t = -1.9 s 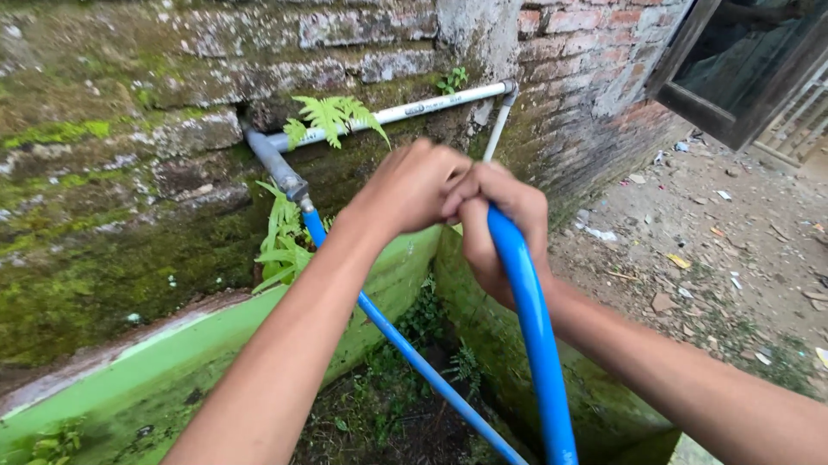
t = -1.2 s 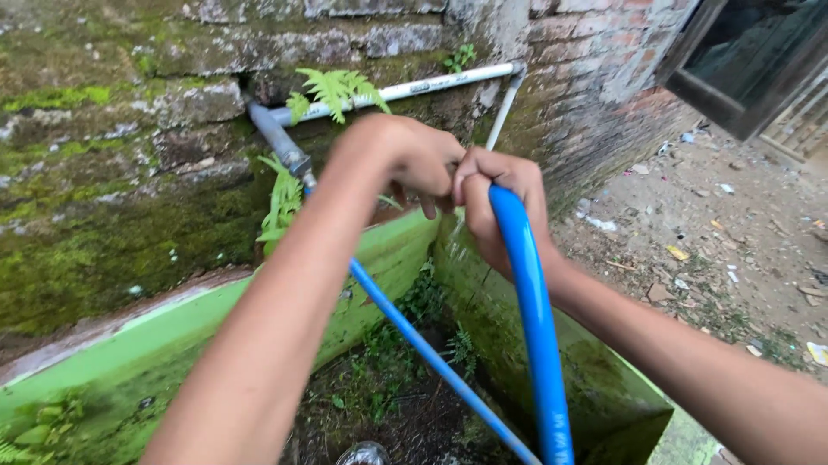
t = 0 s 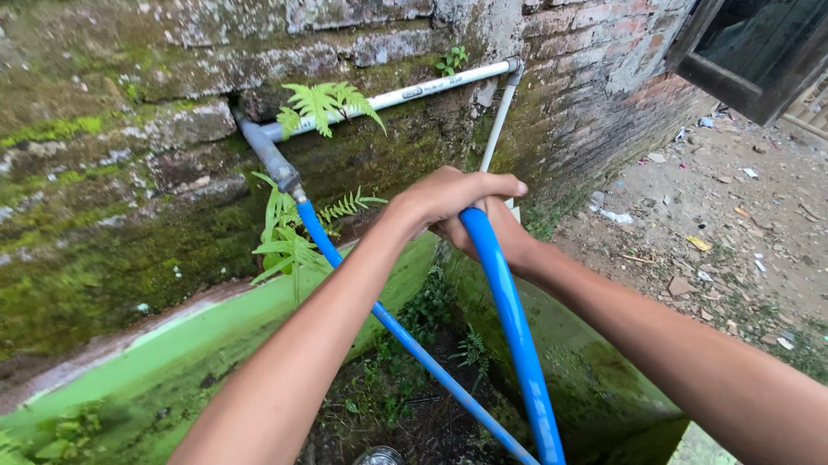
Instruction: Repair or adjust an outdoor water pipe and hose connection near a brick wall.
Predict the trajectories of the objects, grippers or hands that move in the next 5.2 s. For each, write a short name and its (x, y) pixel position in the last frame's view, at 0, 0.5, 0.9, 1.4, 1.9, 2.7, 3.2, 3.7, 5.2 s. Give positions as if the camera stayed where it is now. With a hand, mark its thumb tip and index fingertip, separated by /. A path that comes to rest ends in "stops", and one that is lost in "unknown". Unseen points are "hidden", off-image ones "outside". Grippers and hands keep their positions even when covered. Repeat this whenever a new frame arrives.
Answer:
blue water hose: (515, 323) (502, 301) (497, 296) (462, 310) (450, 291) (537, 274) (510, 310) (501, 307) (360, 319)
left hand: (517, 190)/(482, 224) (496, 166)/(474, 192) (490, 160)/(469, 186) (457, 169)/(431, 195) (449, 176)/(427, 206) (376, 131)/(413, 164) (402, 184)/(408, 206) (385, 192)/(392, 213) (242, 217)/(298, 241)
right hand: (447, 231)/(459, 234) (439, 205)/(445, 205) (436, 192)/(451, 197) (412, 212)/(420, 211) (407, 227)/(416, 226) (483, 168)/(471, 178) (468, 222)/(458, 223) (460, 217)/(460, 216) (318, 268)/(322, 238)

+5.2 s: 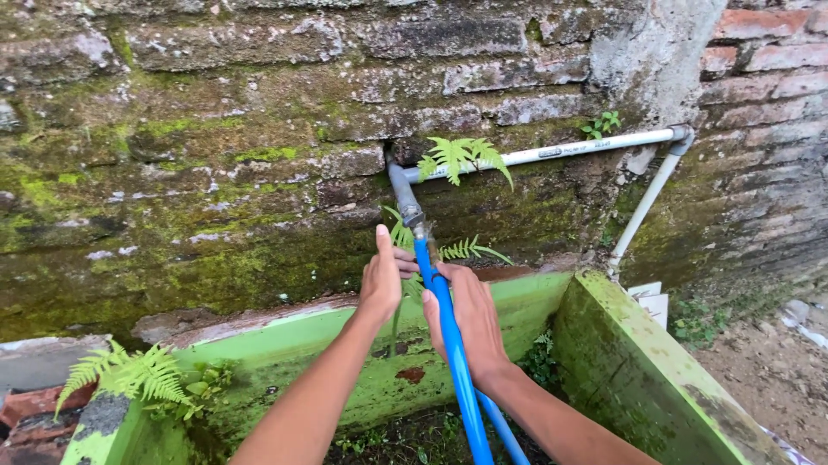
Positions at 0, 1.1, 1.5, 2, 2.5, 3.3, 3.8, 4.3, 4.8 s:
blue water hose: (457, 355) (306, 389) (232, 431) (229, 432) (225, 441) outside outside (203, 461) (215, 451)
left hand: (378, 230)/(414, 262) (109, 311)/(179, 329) (16, 371)/(98, 373) (74, 376)/(80, 388) (100, 352)/(126, 378) (76, 371)/(140, 379) (58, 387)/(151, 376) (115, 380)/(151, 419) (113, 368)/(164, 397)
right hand: (432, 295)/(442, 268) (233, 325)/(238, 323) (161, 374)/(167, 364) (149, 392)/(155, 376) (140, 399)/(144, 386) (110, 423)/(109, 404) (117, 427)/(111, 413) (136, 430)/(134, 416) (142, 416)/(147, 404)

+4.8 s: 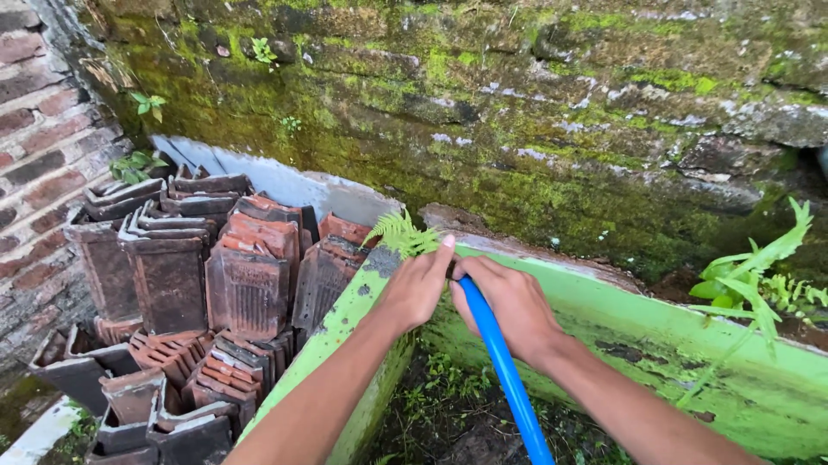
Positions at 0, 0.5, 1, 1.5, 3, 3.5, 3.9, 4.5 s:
blue water hose: (502, 362) (532, 366) (517, 342) (513, 344) (489, 368) (483, 373) (484, 364) (477, 349)
left hand: (446, 235)/(451, 278) (474, 236)/(454, 264) (450, 215)/(445, 226) (431, 206)/(434, 252) (418, 223)/(432, 245) (416, 229)/(430, 243) (419, 231)/(424, 236) (407, 225)/(420, 232)
right hand: (455, 290)/(460, 281) (475, 282)/(477, 269) (471, 265)/(477, 250) (461, 269)/(464, 256) (446, 288)/(443, 278) (443, 288)/(440, 279) (447, 291)/(440, 280) (438, 283)/(437, 275)

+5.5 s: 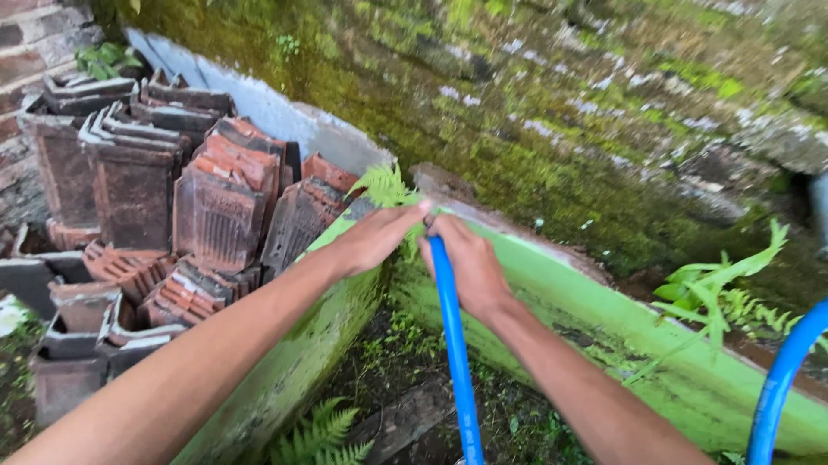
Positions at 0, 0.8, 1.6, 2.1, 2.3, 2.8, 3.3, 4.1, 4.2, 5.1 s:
blue water hose: (454, 338) (442, 364) (463, 333) (482, 340) (481, 348) (501, 367) (497, 394) (447, 386) (447, 387) (416, 376)
left hand: (423, 204)/(423, 211) (420, 207)/(408, 221) (433, 216)/(434, 222) (426, 225)/(435, 211) (428, 230)/(436, 213) (435, 245)/(450, 219) (430, 258)/(444, 238) (395, 299)/(394, 294) (392, 298)/(387, 293) (366, 305)/(357, 270)
right hand: (426, 236)/(429, 244) (413, 254)/(419, 240) (436, 239)/(432, 248) (439, 235)/(444, 228) (440, 233)/(450, 224) (457, 240)/(464, 232) (447, 255)/(455, 248) (412, 286)/(418, 282) (408, 285)/(414, 283) (364, 284)/(368, 282)

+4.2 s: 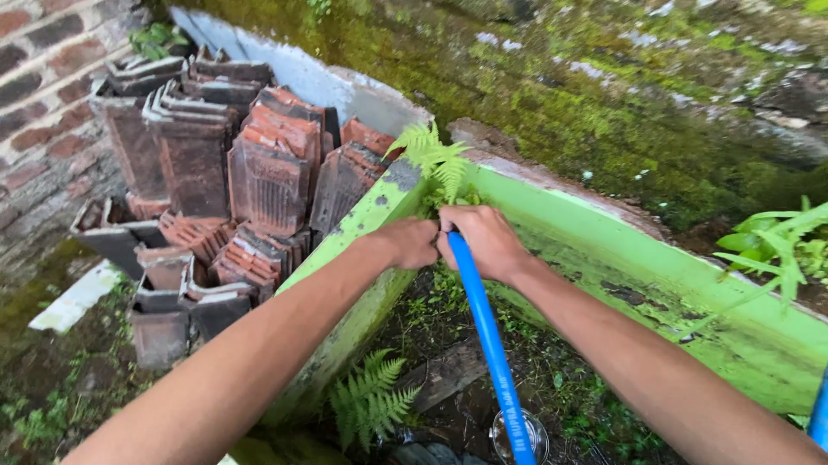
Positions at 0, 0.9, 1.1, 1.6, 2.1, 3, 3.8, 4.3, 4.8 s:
blue water hose: (489, 338) (457, 328) (476, 329) (487, 336) (493, 334) (460, 363) (470, 442) (494, 437) (477, 441)
left hand: (430, 253)/(426, 250) (405, 261)/(394, 228) (419, 267)/(401, 229) (430, 265)/(415, 231) (411, 305)/(398, 287) (394, 351)/(384, 331) (391, 408)/(399, 401) (385, 395)/(397, 386) (338, 372)/(350, 376)
right hand: (446, 239)/(452, 237) (402, 238)/(406, 237) (420, 246)/(421, 244) (428, 246)/(431, 243) (395, 258)/(404, 267) (370, 328)/(375, 328) (401, 428)/(399, 421) (404, 415)/(402, 414) (381, 399)/(383, 398)

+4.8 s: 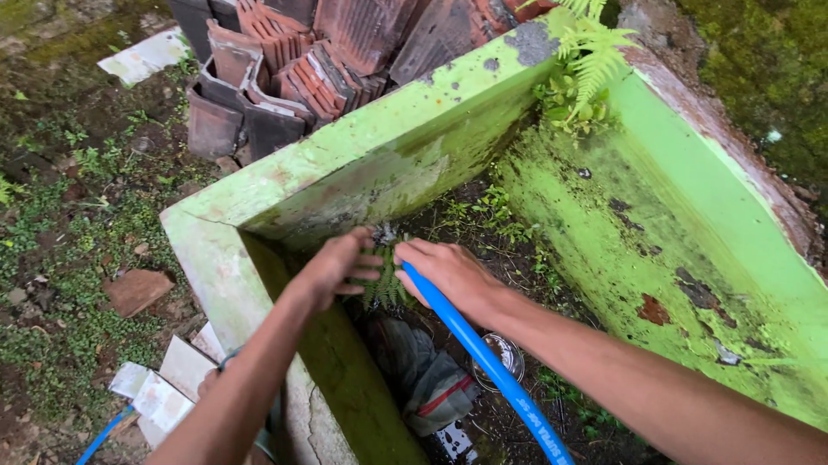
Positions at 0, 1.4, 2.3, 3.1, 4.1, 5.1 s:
blue water hose: (484, 358) (499, 335) (468, 337) (442, 347) (443, 314) (705, 327)
left hand: (364, 230)/(373, 242) (430, 210)/(438, 239) (405, 228)/(415, 236) (388, 244)/(400, 243) (391, 199)/(402, 206) (660, 115)/(585, 109)
right hand: (401, 273)/(403, 273) (423, 247)/(429, 236) (409, 252)/(415, 242) (400, 247)/(392, 264) (395, 220)/(392, 213) (714, 157)/(724, 139)

